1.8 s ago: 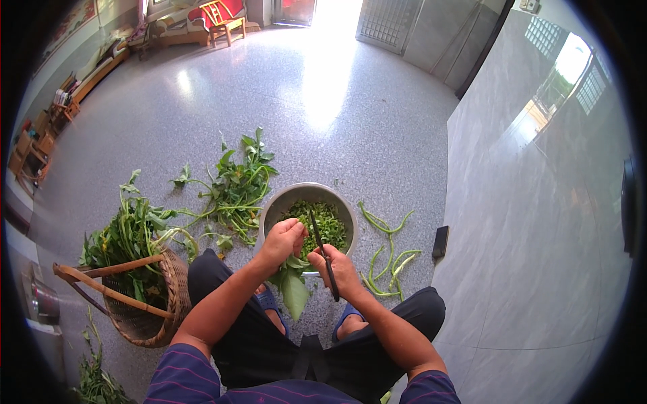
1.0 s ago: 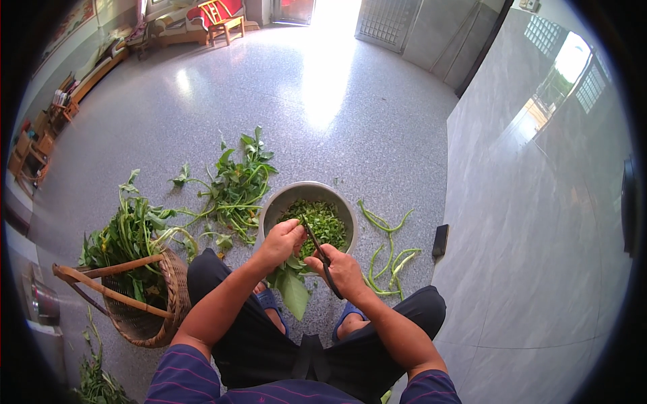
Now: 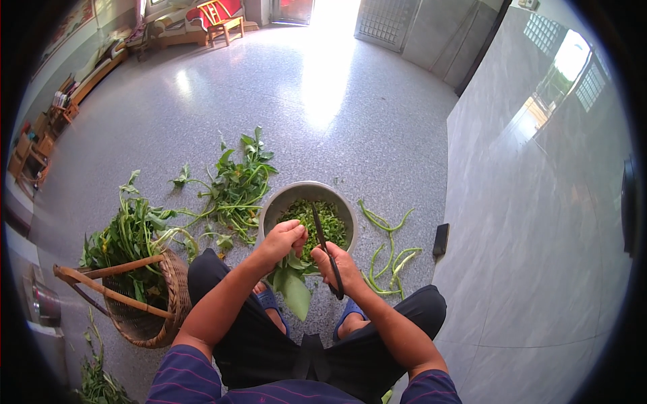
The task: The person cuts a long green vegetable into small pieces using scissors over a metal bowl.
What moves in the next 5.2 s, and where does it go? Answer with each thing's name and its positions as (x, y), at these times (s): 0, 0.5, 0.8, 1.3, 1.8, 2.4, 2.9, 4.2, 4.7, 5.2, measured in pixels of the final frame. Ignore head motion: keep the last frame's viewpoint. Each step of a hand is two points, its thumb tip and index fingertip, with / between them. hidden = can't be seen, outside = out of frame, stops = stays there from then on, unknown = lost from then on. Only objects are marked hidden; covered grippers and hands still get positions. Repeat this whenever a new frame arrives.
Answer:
black metal scissors: (327, 250) (320, 258) (320, 258) (331, 248) (340, 235) (332, 251) (325, 255) stops
left hand: (304, 227)/(304, 238) (308, 233)/(310, 239) (307, 232)/(309, 240) (302, 238)/(301, 216) (313, 250)/(315, 232) (306, 229)/(305, 239) (300, 226)/(299, 238) stops
right hand: (310, 254)/(314, 255) (306, 262)/(321, 257) (305, 263)/(321, 256) (312, 250)/(316, 245) (321, 240)/(328, 230) (321, 245)/(321, 243) (310, 256)/(314, 256) stops

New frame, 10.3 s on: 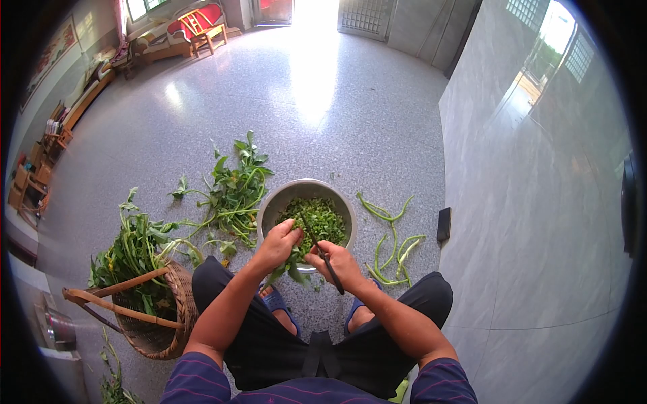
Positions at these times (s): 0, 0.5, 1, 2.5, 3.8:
black metal scissors: (321, 252) (337, 235) (341, 232) (319, 255) (322, 253)
left hand: (298, 230)/(302, 233) (318, 254)/(321, 225) (316, 252)/(313, 242) (296, 224)/(301, 232) (298, 227)/(302, 234)
right hand: (306, 255)/(315, 253) (316, 245)/(320, 229) (322, 238)/(329, 228) (306, 258)/(311, 255) (307, 255)/(314, 254)

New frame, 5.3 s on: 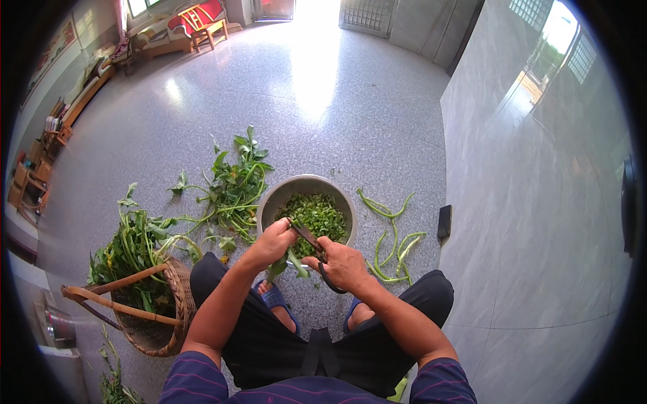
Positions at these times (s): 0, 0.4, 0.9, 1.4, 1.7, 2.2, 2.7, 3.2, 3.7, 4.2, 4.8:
black metal scissors: (319, 254) (328, 245) (331, 232) (340, 231) (332, 235) (323, 254) (321, 256) (319, 254) (322, 247) (318, 253) (322, 247)
left hand: (299, 228)/(306, 229) (296, 225)/(302, 226) (311, 243)/(312, 228) (314, 244)/(309, 242) (303, 226)/(302, 233) (296, 219)/(302, 230) (295, 222)/(299, 233) (298, 225)/(304, 234) (296, 225)/(300, 234) (299, 227)/(305, 232) (295, 220)/(300, 227)
right hand: (306, 261)/(322, 249) (310, 250)/(317, 246) (311, 240)/(316, 228) (321, 235)/(326, 227) (319, 234)/(319, 233) (307, 256)/(315, 247) (306, 255)/(313, 253) (304, 258)/(317, 252) (306, 252)/(313, 249) (305, 259)/(320, 247) (308, 251)/(321, 248)

